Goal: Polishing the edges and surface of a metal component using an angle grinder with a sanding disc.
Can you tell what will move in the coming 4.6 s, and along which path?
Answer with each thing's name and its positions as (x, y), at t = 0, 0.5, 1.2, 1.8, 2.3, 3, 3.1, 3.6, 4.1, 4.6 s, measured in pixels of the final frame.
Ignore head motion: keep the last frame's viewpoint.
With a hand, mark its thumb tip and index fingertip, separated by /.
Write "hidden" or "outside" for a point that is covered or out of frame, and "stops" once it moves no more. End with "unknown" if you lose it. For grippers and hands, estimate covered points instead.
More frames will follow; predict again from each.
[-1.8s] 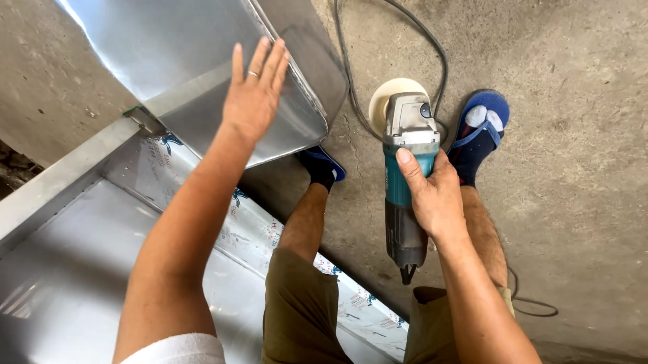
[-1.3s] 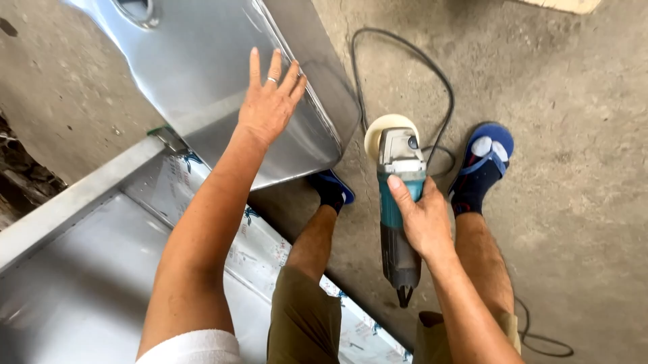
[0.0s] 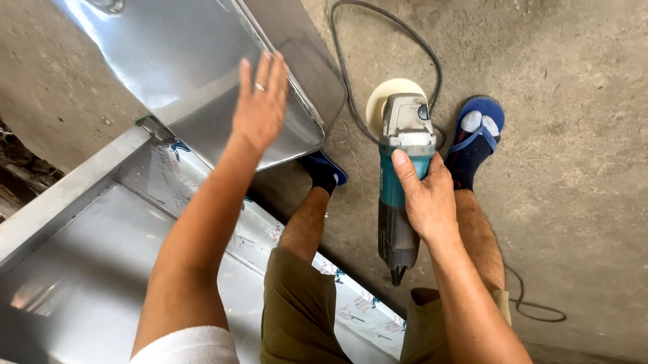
teal angle grinder with sanding disc: (402, 178) (330, 160) (263, 88) (376, 191) (409, 200) (403, 195) (399, 193) (381, 190) (363, 187) (366, 184)
left hand: (268, 100)/(285, 65) (225, 64)/outside (233, 63)/outside (234, 71)/outside (293, 126)/(316, 105) (287, 106)/(303, 77) (285, 106)/(302, 78) (303, 126)/(303, 88) (255, 39)/(230, 7) (315, 150)/(311, 117)
right hand: (397, 153)/(406, 150) (336, 127)/(328, 145) (256, 45)/(265, 74) (382, 165)/(378, 172) (419, 173)/(408, 172) (411, 164)/(403, 166) (407, 164)/(400, 165) (382, 161)/(381, 166) (365, 155)/(365, 161) (367, 154)/(369, 160)

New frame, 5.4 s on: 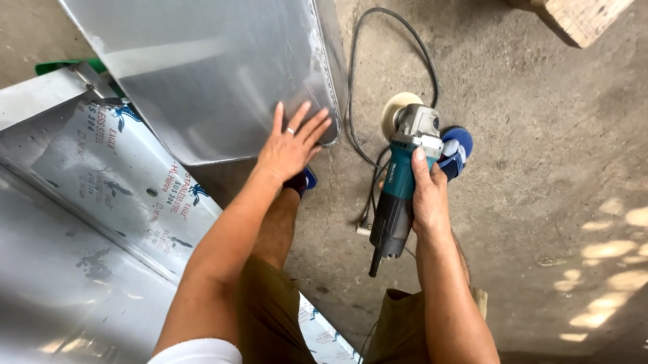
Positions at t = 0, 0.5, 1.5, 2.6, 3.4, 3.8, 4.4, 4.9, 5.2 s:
teal angle grinder with sanding disc: (403, 178) (401, 178) (400, 181) (390, 191) (361, 193) (347, 201) (310, 218) (325, 205) (338, 201)
left hand: (322, 147)/(331, 114) (326, 106)/(337, 66) (319, 153)/(331, 123) (302, 135)/(298, 65) (286, 138)/(296, 70) (284, 138)/(294, 69) (279, 138)/(289, 73) (283, 135)/(293, 67) (284, 138)/(292, 67)
right hand: (421, 150)/(401, 157) (417, 150)/(398, 158) (418, 155)/(398, 162) (411, 160)/(380, 175) (381, 164)/(350, 178) (371, 177)/(339, 184) (344, 202)/(311, 195) (357, 188)/(323, 186) (367, 181)/(331, 183)

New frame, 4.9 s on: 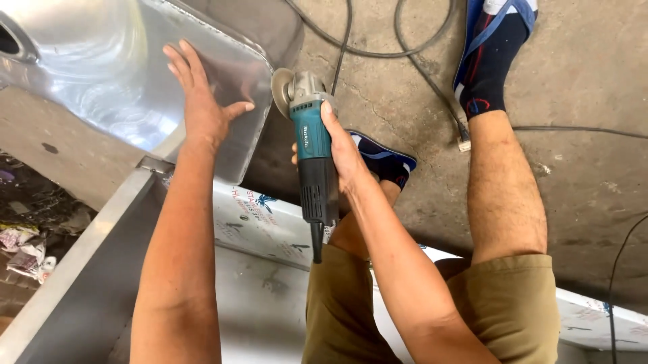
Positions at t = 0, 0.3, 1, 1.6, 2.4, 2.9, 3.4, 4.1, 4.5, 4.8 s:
teal angle grinder with sanding disc: (313, 147) (318, 132) (311, 152) (307, 119) (288, 91) (246, 83) (230, 79) (165, 35) (162, 31) (147, 31)
left hand: (252, 106)/(179, 39) (253, 108)/(180, 40) (252, 107)/(180, 41) (251, 107)/(188, 43) (227, 78)/(170, 6) (171, 55)/(146, 45) unknown
right hand: (331, 101)/(301, 127) (324, 83)/(305, 117) (326, 105)/(300, 130) (283, 75)/(304, 95) (243, 59)/(293, 60) (202, 60)/(261, 59) (182, 56)/(243, 52) (114, 17)/(185, 14) (114, 14)/(184, 13) (93, 6)/(163, 8)

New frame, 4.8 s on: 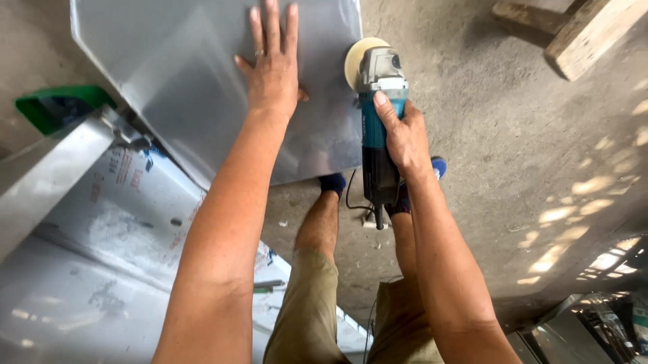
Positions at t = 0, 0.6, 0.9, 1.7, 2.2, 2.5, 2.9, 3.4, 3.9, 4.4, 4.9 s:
teal angle grinder with sanding disc: (381, 124) (383, 77) (397, 55) (397, 15) (395, 9) (390, 12) outside outside outside outside outside
left hand: (302, 92)/(294, 2) (302, 93)/(295, 4) (364, 36)/(363, 45) outside/(393, 6) outside/(389, 14) outside/(387, 19) outside/(384, 1) outside outside unknown
right hand: (379, 94)/(383, 108) (379, 44)/(378, 62) (390, 6)/(390, 25) outside/(396, 2) outside/(393, 2) outside/(390, 3) outside outside outside outside outside

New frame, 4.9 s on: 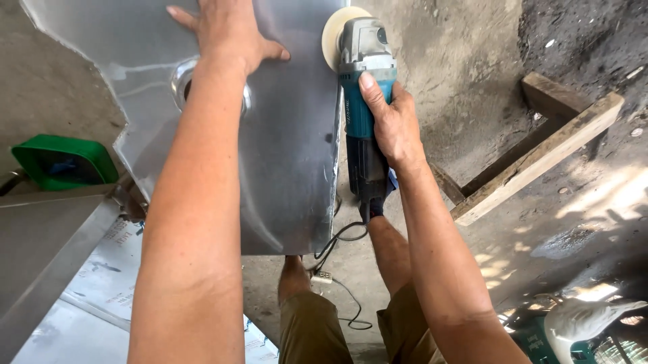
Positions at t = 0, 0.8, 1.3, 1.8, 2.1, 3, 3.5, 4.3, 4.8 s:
teal angle grinder with sanding disc: (367, 107) (391, 129) (381, 112) (374, 95) (377, 62) (374, 88) (419, 74) (367, 38) (364, 34)
right hand: (364, 80)/(365, 95) (399, 84)/(388, 102) (380, 73)/(379, 89) (372, 58)/(368, 80) (378, 19)/(368, 47) (378, 50)/(368, 75) (432, 25)/(413, 59) outside/(373, 25) outside/(371, 22)

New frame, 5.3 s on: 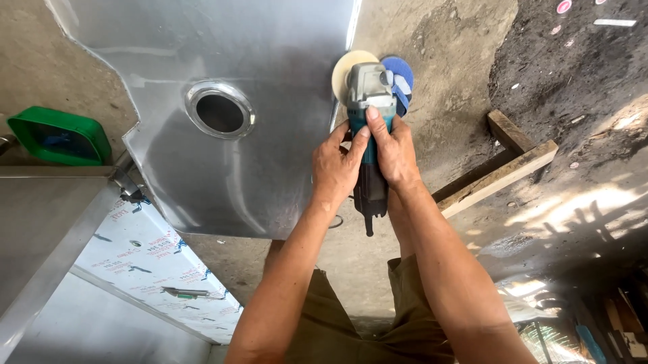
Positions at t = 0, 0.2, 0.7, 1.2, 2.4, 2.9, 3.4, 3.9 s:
teal angle grinder with sanding disc: (370, 136) (367, 134) (379, 105) (376, 104) (363, 141) (382, 102) (394, 57) outside
left hand: (368, 129)/(354, 120) (367, 126)/(356, 120) (380, 94)/(367, 90) (377, 91)/(366, 89) (362, 135)/(353, 130) (380, 91)/(367, 87) (397, 40)/(378, 41) outside
right hand: (373, 108)/(365, 115) (372, 106)/(363, 114) (387, 72)/(373, 85) (384, 70)/(373, 84) (368, 116)/(360, 121) (387, 69)/(378, 84) (406, 15)/(390, 45) outside

